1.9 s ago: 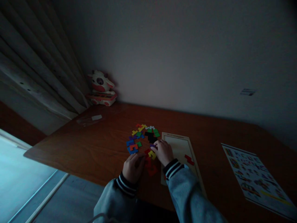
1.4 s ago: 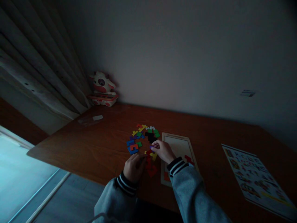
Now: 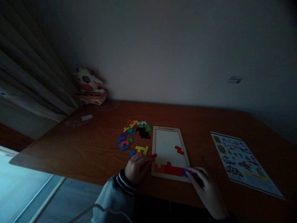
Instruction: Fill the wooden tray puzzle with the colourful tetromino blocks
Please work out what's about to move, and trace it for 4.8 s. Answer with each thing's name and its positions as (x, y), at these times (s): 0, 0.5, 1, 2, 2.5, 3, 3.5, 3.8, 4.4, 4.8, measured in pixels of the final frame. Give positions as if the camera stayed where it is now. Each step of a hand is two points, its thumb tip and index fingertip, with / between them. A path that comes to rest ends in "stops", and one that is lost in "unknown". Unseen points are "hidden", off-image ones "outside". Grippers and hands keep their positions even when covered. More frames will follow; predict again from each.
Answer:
red block: (154, 157) (154, 157) (154, 157) (157, 160) (157, 161) (156, 163) (156, 164) (161, 164) (174, 168) (177, 164)
red Z-shaped block: (179, 150) (179, 150) (179, 150) (178, 150) (176, 152) (174, 160) (170, 163) stops
left hand: (149, 162)/(152, 161) (150, 162)/(153, 161) (150, 162)/(153, 160) (153, 161)/(156, 160) (153, 160)/(156, 158) (152, 159)/(154, 157) (152, 160)/(155, 158) (157, 162)/(158, 160) (170, 173)/(175, 171) (175, 177)/(178, 171)
right hand: (189, 174)/(187, 170) (188, 173)/(186, 170) (187, 173)/(184, 172) (178, 153)/(179, 150) (177, 155)/(177, 154) (180, 163)/(175, 156) (181, 171)/(175, 161) (181, 173)/(178, 165) (181, 174)/(179, 172) (186, 168)/(181, 163)

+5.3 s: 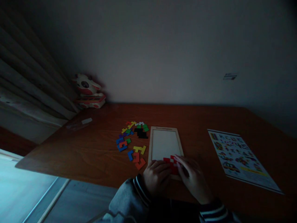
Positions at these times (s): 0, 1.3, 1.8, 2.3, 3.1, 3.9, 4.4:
purple block: (121, 136) (121, 136) (122, 137) (122, 139) (120, 135) (136, 150) (176, 172)
left hand: (171, 176)/(173, 171) (134, 168)/(137, 164) (124, 150)/(126, 145) (123, 143)/(124, 137) (120, 136)/(118, 134) (139, 150)/(140, 146) (171, 173)/(177, 169)
right hand: (179, 166)/(174, 156) (187, 167)/(185, 162) (186, 168)/(185, 163) (186, 167)/(185, 163) (189, 166)/(189, 162) (188, 171)/(185, 165) (180, 175)/(178, 173)

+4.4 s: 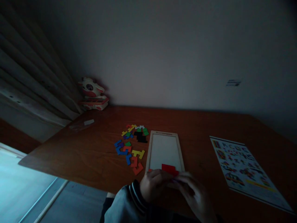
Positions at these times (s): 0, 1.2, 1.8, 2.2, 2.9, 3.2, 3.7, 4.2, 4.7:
purple block: (174, 180) (178, 171) stops
left hand: (168, 181)/(174, 177) (158, 176)/(162, 174) (128, 158)/(130, 152) (123, 147)/(123, 142) (131, 151)/(131, 146) (130, 150)/(131, 146) (130, 163)/(132, 156) (129, 162)/(132, 159) (139, 161)/(144, 156)
right hand: (178, 183)/(176, 181) (180, 171)/(179, 168) stops

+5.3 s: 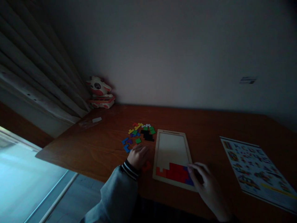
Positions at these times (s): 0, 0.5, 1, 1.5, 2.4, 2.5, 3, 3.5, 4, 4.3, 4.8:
yellow T-shaped block: (156, 157) (162, 163) (167, 166) (166, 165) (161, 169) stops
blue L-shaped block: (135, 155) (135, 155) (135, 155) (135, 155) (135, 155) (135, 155) (136, 152) (136, 154) (159, 161) (169, 165) (167, 164)
left hand: (150, 150)/(152, 147) (159, 157)/(161, 155) (159, 177)/(168, 167) (162, 178)/(168, 169) (155, 170)/(159, 167) (150, 167)/(154, 163) (134, 157)/(136, 153) (134, 157)/(136, 153) (154, 164)/(158, 164) (164, 168)/(170, 167) (162, 171)/(169, 169)

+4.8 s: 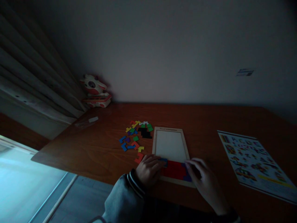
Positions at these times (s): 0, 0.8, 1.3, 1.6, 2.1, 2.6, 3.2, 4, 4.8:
blue L-shaped block: (124, 147) (124, 147) (124, 147) (124, 147) (124, 148) (126, 152) (139, 157) (158, 155) (160, 159)
left hand: (159, 168)/(166, 165) (150, 161)/(156, 156) (148, 161)/(153, 158) (146, 158)/(150, 154) (126, 151)/(124, 145) (127, 155)/(130, 151) (142, 161)/(144, 154) (155, 160)/(159, 153) (157, 163)/(162, 159)

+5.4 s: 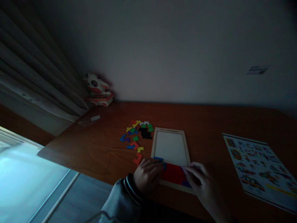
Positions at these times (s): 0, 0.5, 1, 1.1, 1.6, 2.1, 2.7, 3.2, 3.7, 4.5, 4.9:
left hand: (160, 172)/(165, 169) (161, 173)/(166, 170) (154, 175)/(159, 171) (148, 172)/(152, 169) (135, 167)/(140, 163) (143, 150)/(146, 145) (152, 133)/(152, 129) (153, 134)/(153, 132) (151, 134)/(151, 132) (148, 128)/(149, 125) (148, 130)/(149, 127)

